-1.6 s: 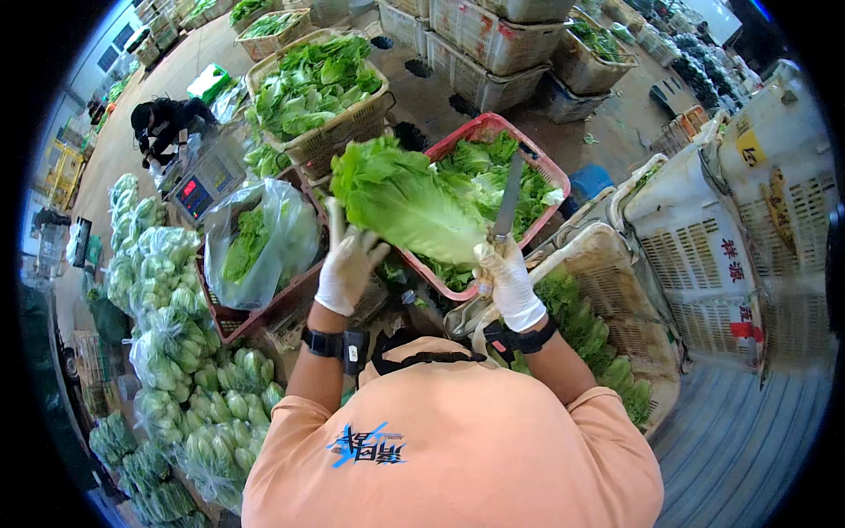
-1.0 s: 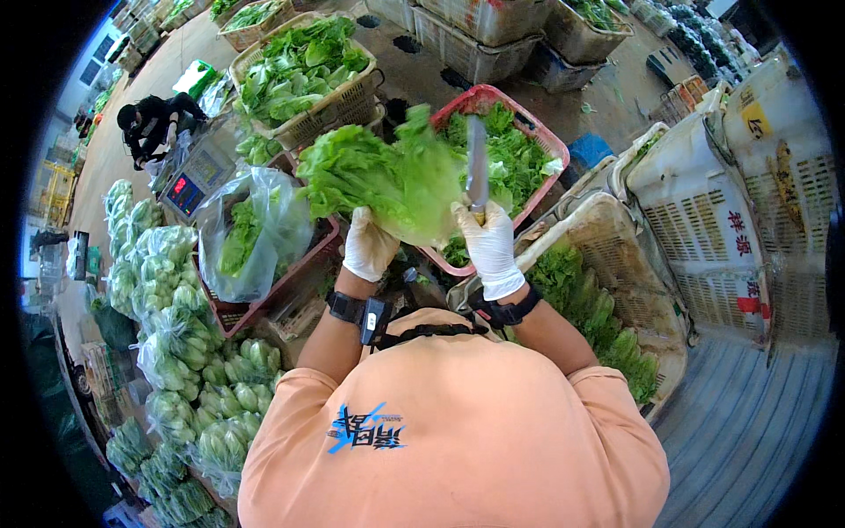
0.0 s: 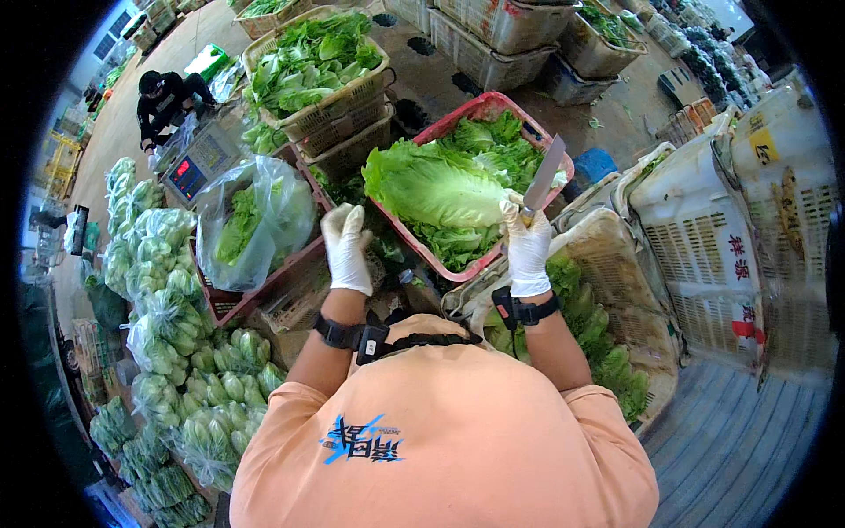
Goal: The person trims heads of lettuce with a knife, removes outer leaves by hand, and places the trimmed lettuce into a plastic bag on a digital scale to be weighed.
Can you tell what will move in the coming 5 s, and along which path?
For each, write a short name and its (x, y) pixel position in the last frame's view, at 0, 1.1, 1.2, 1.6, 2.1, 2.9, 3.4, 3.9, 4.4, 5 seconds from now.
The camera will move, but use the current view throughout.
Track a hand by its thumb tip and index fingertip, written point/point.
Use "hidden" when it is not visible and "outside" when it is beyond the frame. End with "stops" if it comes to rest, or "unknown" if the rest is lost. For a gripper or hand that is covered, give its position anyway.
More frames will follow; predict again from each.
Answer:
knife: (541, 181) (453, 243) (453, 243) (518, 223) (556, 323) (273, 119) (291, 120) (306, 156) (590, 336) (556, 414)
head of lettuce: (436, 189) (452, 306) (453, 306) (453, 301) (330, 314) (217, 215) (215, 209) hidden hidden hidden
left hand: (354, 210)/(347, 206) (460, 281)/(455, 257) (460, 279)/(452, 256) (440, 280)/(444, 248) (353, 299)/(372, 264) (228, 223)/(241, 207) (213, 234)/(222, 231) (188, 259)/(202, 249) (277, 134)/(320, 114) (501, 257)/(508, 259)
right hand: (504, 205)/(507, 197) (490, 257)/(486, 233) (490, 256)/(488, 235) (536, 241)/(540, 244) (565, 335)/(570, 352) (266, 163)/(273, 159) (277, 176)/(290, 169) (308, 210)/(314, 207) (564, 358)/(569, 363) (547, 439)/(548, 438)

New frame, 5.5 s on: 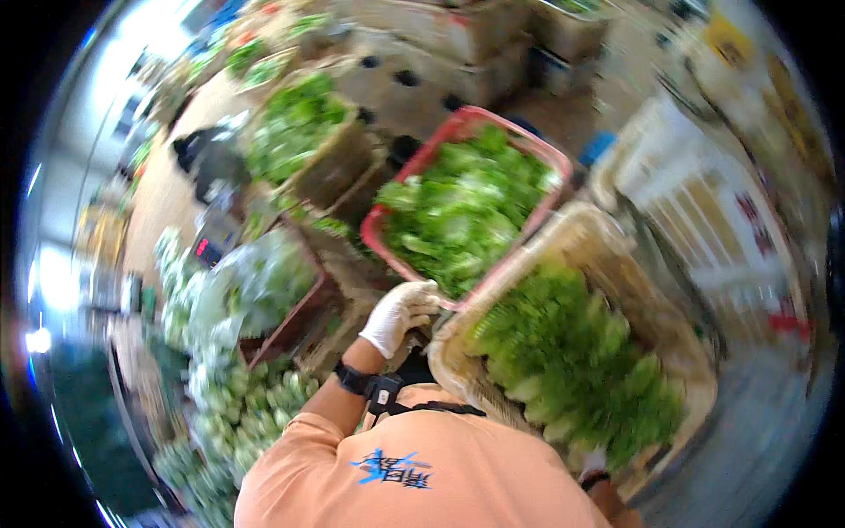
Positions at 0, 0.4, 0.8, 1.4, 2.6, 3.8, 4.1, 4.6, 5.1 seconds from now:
knife: hidden hidden hidden hidden (376, 201) (396, 138) (392, 178) (362, 148) (381, 186)
head of lettuce: hidden hidden hidden (526, 322) (350, 259) (340, 257) (373, 239) (367, 249) (367, 244)
left hand: (418, 286)/(433, 285) (380, 309)/(392, 307) (354, 307)/(366, 307) (487, 395)/(549, 371) (322, 232)/(367, 208) (315, 223)/(353, 211) (318, 215)/(358, 208) (338, 253)/(373, 228) (355, 233)/(369, 222)
right hand: (577, 445)/(592, 440) (537, 334)/(550, 317) (544, 309)/(556, 293) (576, 326)/(554, 320) (403, 217)/(394, 199) (398, 163)/(420, 161) (372, 220)/(386, 214) (369, 195)/(383, 186) (363, 229)/(383, 210)

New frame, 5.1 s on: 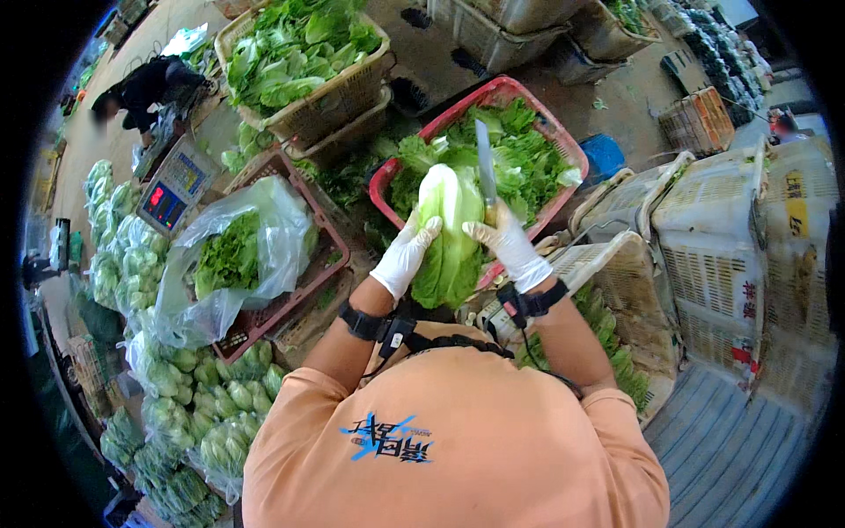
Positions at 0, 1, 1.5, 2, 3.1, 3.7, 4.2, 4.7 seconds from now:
knife: (486, 172) (558, 182) (522, 163) (514, 139) (626, 407) hidden hidden (610, 278)
head of lettuce: (448, 235) (542, 281) (462, 239) (440, 251) hidden hidden hidden hidden
head of lettuce: hidden hidden hidden hidden hidden (616, 396) (623, 387) (505, 328)
left hand: (435, 220)/(437, 202) (476, 213)/(467, 179) (456, 256)/(453, 207) (425, 236)/(447, 215) (519, 232)/(526, 225) (537, 288)/(537, 283) (570, 306)/(568, 296) (506, 313)/(531, 263)
right hand: (464, 223)/(470, 196) (563, 249)/(534, 226) (493, 217)/(500, 203) (513, 211)/(514, 203) (615, 413)/(623, 418) (619, 398)/(633, 397) (630, 403)/(634, 397) (590, 311)/(588, 294)

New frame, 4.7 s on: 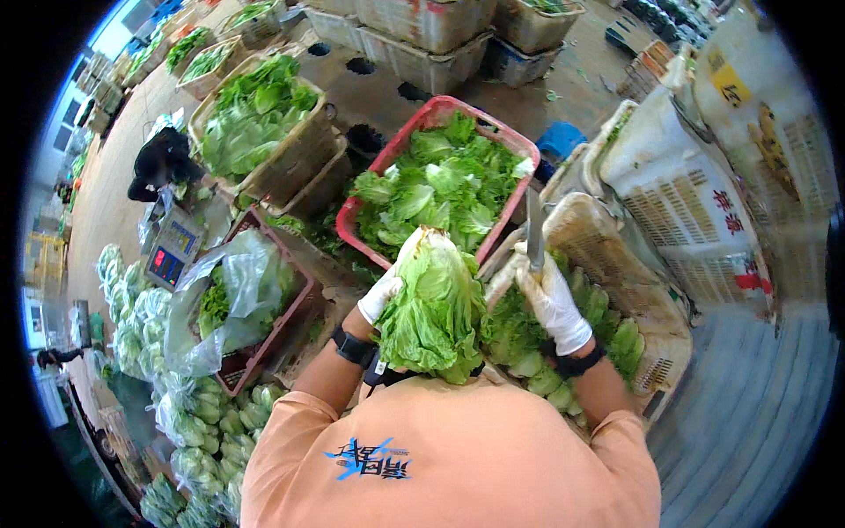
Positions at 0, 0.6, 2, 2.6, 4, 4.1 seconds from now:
knife: (533, 234) (380, 255) (339, 210) (450, 198) (376, 158) (384, 149)
head of lettuce: (432, 306) (400, 301) (390, 310) (418, 269) (397, 279) (397, 276)
left hand: (401, 280)/(445, 241) (369, 284)/(410, 254) (350, 257)/(385, 251) (395, 226)/(408, 221) (363, 243)/(396, 241) (362, 241)/(395, 240)
right hand: (521, 272)/(518, 257) (435, 254)/(420, 232) (383, 230)/(389, 228) (438, 241)/(439, 227) (406, 187)/(408, 171) (411, 180)/(418, 163)

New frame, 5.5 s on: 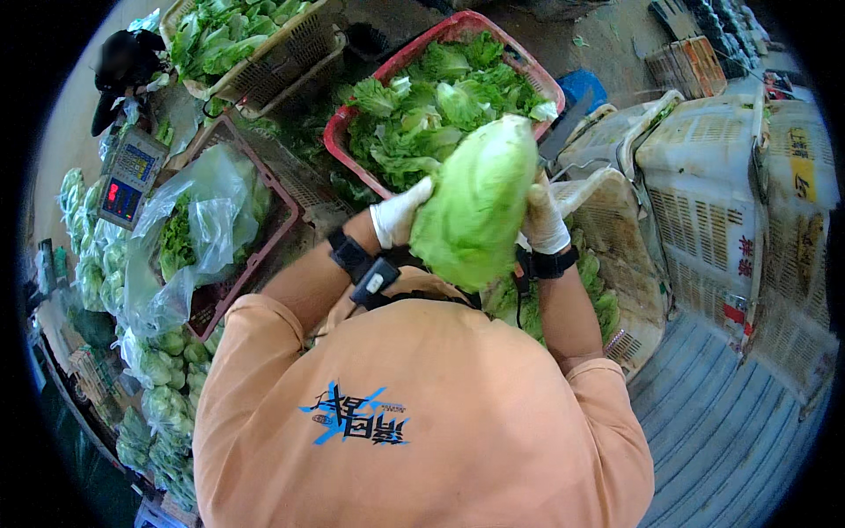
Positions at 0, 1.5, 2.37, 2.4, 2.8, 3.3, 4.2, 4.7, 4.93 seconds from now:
knife: (565, 129) (526, 78) (487, 37) (490, 43) (396, 188) (507, 65) (567, 118) (428, 172) (421, 174)
head of lettuce: (478, 202) (419, 200) (392, 219) (393, 216) (396, 235) (411, 234) (427, 171) (395, 178) (390, 183)
left hand: (432, 175)/(472, 175) (395, 205)/(423, 169) (364, 206)/(407, 202) (364, 204)/(406, 201) (367, 170)/(423, 191) (363, 204)/(421, 207) (352, 198)/(360, 146) (342, 170)/(368, 154) (329, 168)/(369, 156)
right hand: (532, 187)/(506, 154) (491, 101)/(490, 105) (487, 117)/(480, 103) (488, 114)/(485, 100) (435, 184)/(429, 164) (455, 128)/(460, 127) (504, 145)/(511, 143) (447, 182)/(449, 159) (437, 183)/(439, 164)

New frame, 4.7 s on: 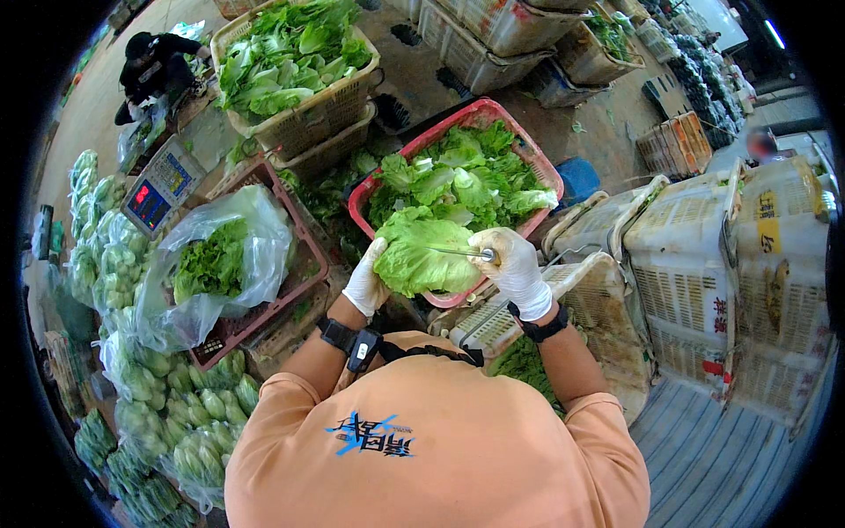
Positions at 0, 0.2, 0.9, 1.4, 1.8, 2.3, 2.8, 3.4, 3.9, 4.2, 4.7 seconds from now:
knife: (458, 252) (451, 253) (526, 202) (530, 202) (466, 234) (452, 232) (510, 216) (562, 253) (566, 271) (548, 267) (550, 278)
head of lettuce: (428, 253) (422, 257) (422, 240) (450, 275) (441, 282) (442, 283) (444, 281) (491, 303) (495, 325) (488, 341) (486, 336)
left hand: (382, 239)/(402, 228) (368, 235)/(401, 230) (376, 257)/(385, 214) (449, 280)/(457, 223) (453, 274)/(455, 252) (452, 269)/(451, 248) (450, 249)/(450, 240) (467, 289)/(480, 256) (442, 258)/(443, 219) (484, 322)/(491, 295) (466, 303)/(465, 272)
right hand: (473, 261)/(477, 243) (464, 262)/(468, 246) (490, 237)/(490, 231) (489, 242)/(494, 234) (498, 256)/(500, 236) (490, 252)/(489, 234) (488, 261)/(487, 250) (530, 289)/(519, 258) (530, 307)/(523, 280) (515, 310)/(503, 282) (522, 313)/(510, 289)

